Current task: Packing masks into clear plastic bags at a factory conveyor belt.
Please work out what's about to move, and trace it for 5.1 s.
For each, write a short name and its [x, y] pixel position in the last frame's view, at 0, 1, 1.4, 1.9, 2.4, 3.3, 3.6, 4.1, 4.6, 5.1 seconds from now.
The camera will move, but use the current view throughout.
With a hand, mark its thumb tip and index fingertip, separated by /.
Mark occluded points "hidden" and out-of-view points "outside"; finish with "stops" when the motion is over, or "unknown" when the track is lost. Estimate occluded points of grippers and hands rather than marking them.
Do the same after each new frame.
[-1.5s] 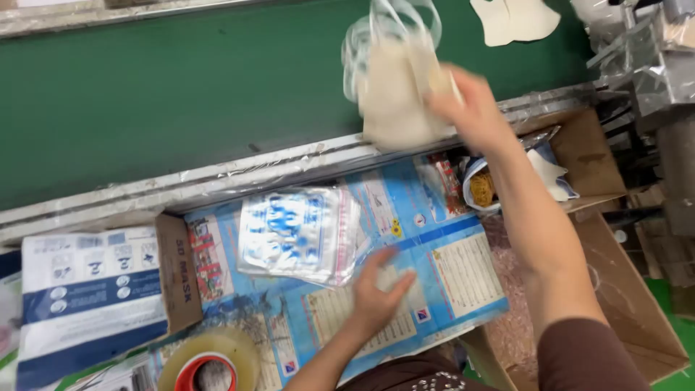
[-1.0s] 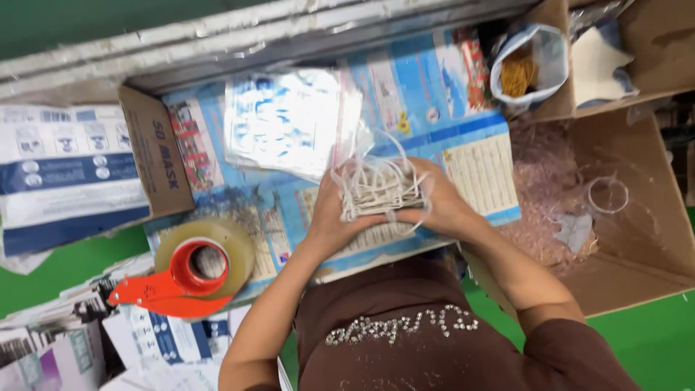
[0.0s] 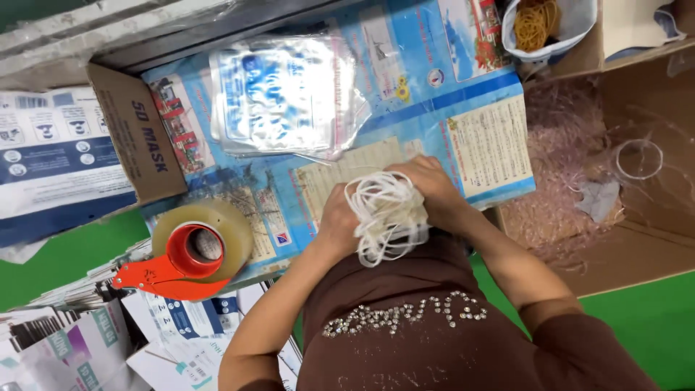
stack of cream masks: [389, 215] [417, 210] [388, 72] [343, 106] [345, 277] [402, 269] [416, 279] [402, 296] [392, 243] [482, 259]
clear plastic bag: hidden hidden [282, 82] [272, 82] [344, 205] [403, 212] [407, 215] [396, 267] [390, 217] [477, 246]
left hand: [386, 217]/[383, 188] [397, 215]/[407, 187] [323, 108]/[308, 88] [299, 104]/[298, 95] [357, 189]/[302, 121] [408, 209]/[396, 185] [397, 203]/[389, 190] [399, 215]/[384, 151] [378, 195]/[378, 163] [394, 199]/[414, 176]
right hand: [398, 201]/[396, 160] [403, 198]/[400, 155] [390, 104]/[388, 79] [373, 116]/[377, 90] [395, 197]/[390, 190] [411, 200]/[412, 185] [431, 179]/[472, 131] [399, 169]/[397, 151] [515, 138]/[525, 124] [521, 187]/[513, 165]

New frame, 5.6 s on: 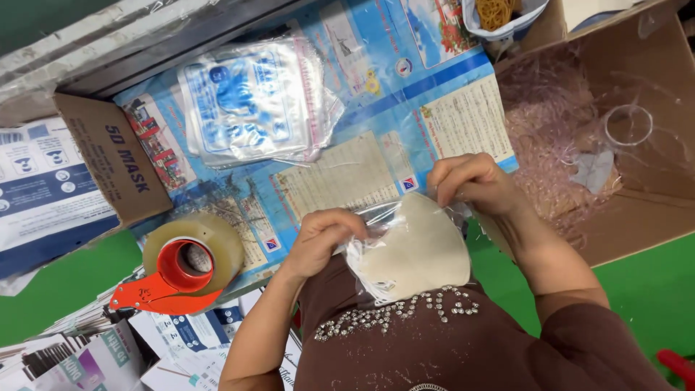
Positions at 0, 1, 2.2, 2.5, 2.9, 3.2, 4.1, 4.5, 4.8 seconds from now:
stack of cream masks: hidden hidden outside outside outside outside [390, 182] [366, 188] [381, 217]
left hand: [349, 231]/[360, 235] [288, 87]/[276, 60] [403, 170]/[410, 160] [399, 168]/[404, 159] [401, 174]/[407, 166] [407, 174]/[412, 167] [355, 213]/[345, 156] [373, 211]/[366, 175] [382, 222]/[378, 199]
right hand: [450, 200]/[447, 202] [413, 118]/[413, 107] [409, 113]/[411, 101] [375, 111]/[380, 85] outside outside [394, 197]/[391, 163] [380, 192]/[379, 149] [382, 197]/[375, 169]

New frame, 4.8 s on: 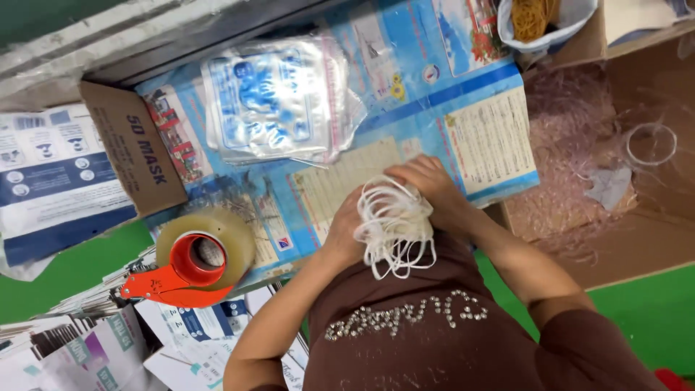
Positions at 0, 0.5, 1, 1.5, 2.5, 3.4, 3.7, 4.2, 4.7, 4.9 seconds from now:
stack of cream masks: [395, 223] [415, 237] [362, 75] [378, 123] [388, 209] [401, 245] [400, 247] [403, 217] [419, 251] [414, 259]
clear plastic bag: hidden hidden [262, 88] [282, 124] [389, 199] [399, 224] [397, 227] [396, 205] [414, 233] [409, 239]
left hand: [396, 227]/[394, 203] [400, 236]/[414, 213] [311, 93]/[299, 83] [318, 159]/[316, 153] [394, 216]/[383, 186] [391, 208]/[375, 154] [391, 214]/[366, 151] [373, 197]/[383, 165] [388, 219]/[396, 187] [356, 202]/[373, 189]
right hand: [397, 201]/[391, 172] [402, 206]/[387, 169] [350, 104]/[351, 67] [372, 140]/[369, 102] [407, 199]/[399, 186] [383, 183]/[381, 167] [380, 174]/[369, 152] [599, 176]/[597, 173] [444, 208]/[435, 193] [437, 208]/[430, 202]

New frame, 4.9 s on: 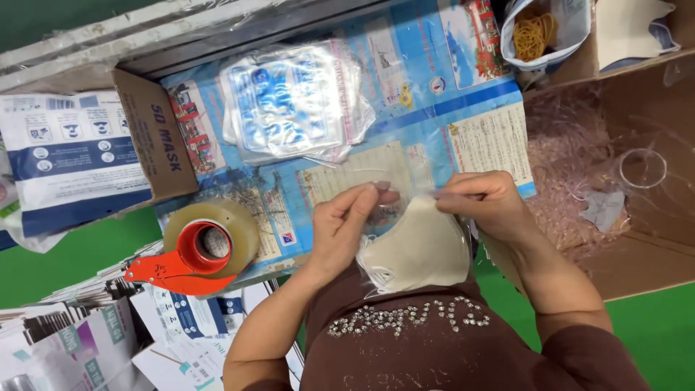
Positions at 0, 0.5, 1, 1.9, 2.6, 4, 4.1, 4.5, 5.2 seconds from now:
stack of cream masks: [419, 250] [414, 254] [415, 268] outside outside outside outside outside hidden
clear plastic bag: [415, 234] [412, 244] [409, 263] outside outside outside outside outside hidden
stack of cream masks: hidden hidden hidden hidden outside outside outside [392, 132] [395, 163]
left hand: [367, 193]/[383, 185] [365, 216]/[373, 186] [340, 232]/[351, 238] [209, 34]/outside [416, 164]/[422, 153] [409, 163]/[410, 155] [407, 164]/[402, 144] [372, 151]/[364, 136] [373, 204]/[387, 173]
right hand: [442, 207]/[435, 201] [444, 205]/[438, 204] [468, 219]/[460, 222] [421, 158]/[420, 150] [429, 155]/[425, 141] outside outside [428, 162]/[427, 102] [408, 197]/[409, 152]

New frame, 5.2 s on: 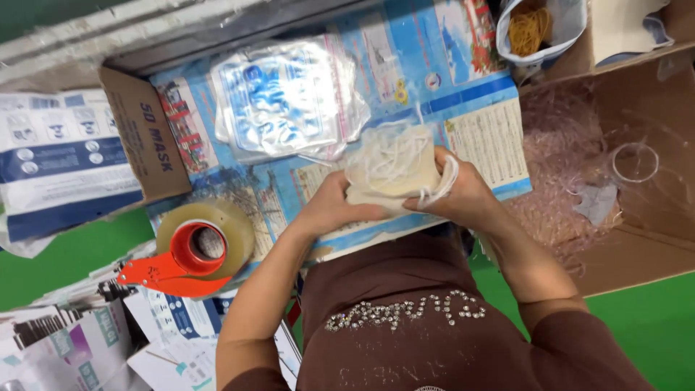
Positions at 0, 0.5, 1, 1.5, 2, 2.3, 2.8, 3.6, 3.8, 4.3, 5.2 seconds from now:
stack of cream masks: [393, 172] [392, 195] [409, 181] [420, 224] [402, 79] [361, 65] [377, 139] [404, 224] [398, 216] [386, 245] [421, 208]
clear plastic bag: hidden hidden hidden hidden [284, 88] [277, 88] [348, 166] [404, 217] [400, 205] [390, 219] [405, 194]
left hand: [372, 214]/[385, 180] [396, 214]/[393, 170] [387, 215]/[390, 202] [409, 229]/[411, 196] [320, 111]/[306, 91] [311, 81]/[308, 78] [365, 186]/[361, 172] [401, 239]/[396, 193] [400, 208]/[397, 189] [391, 194]/[388, 154] [378, 177]/[376, 145]
right hand: [407, 206]/[408, 159] [395, 198]/[397, 158] [417, 212]/[423, 168] [406, 206]/[398, 171] [383, 112]/[382, 102] [357, 105]/[360, 75] [378, 158]/[380, 131] [431, 228]/[404, 204] [413, 194]/[414, 187] [402, 167]/[401, 152] [600, 186]/[602, 185]

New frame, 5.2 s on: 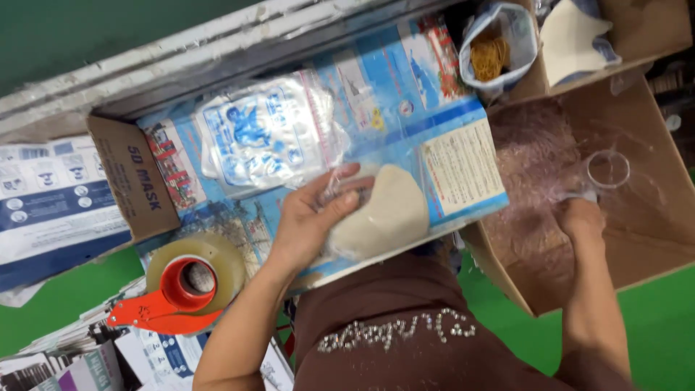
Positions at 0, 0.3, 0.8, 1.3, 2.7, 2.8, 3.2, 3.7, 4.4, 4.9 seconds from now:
stack of cream masks: [382, 214] [413, 231] [414, 255] [399, 234] outside outside outside outside outside hidden
clear plastic bag: [376, 206] [406, 221] [407, 255] [393, 233] outside outside outside outside outside hidden
stack of cream masks: hidden hidden hidden hidden outside outside outside outside outside [359, 172]
left hand: [357, 197]/[355, 168] [372, 213]/[379, 187] [349, 248]/[363, 249] [352, 246]/[356, 245] [394, 197]/[400, 191] [393, 197]/[400, 190] [393, 196]/[400, 188] [385, 194]/[392, 188] [378, 189]/[378, 169] [348, 193]/[333, 159]
right hand: [573, 195]/[575, 193] [474, 202]/[464, 181] [431, 225]/[425, 221] [429, 214]/[433, 203] [409, 145]/[412, 137] [407, 145]/[410, 138] [404, 147]/[407, 133] outside outside [388, 198]/[382, 135]

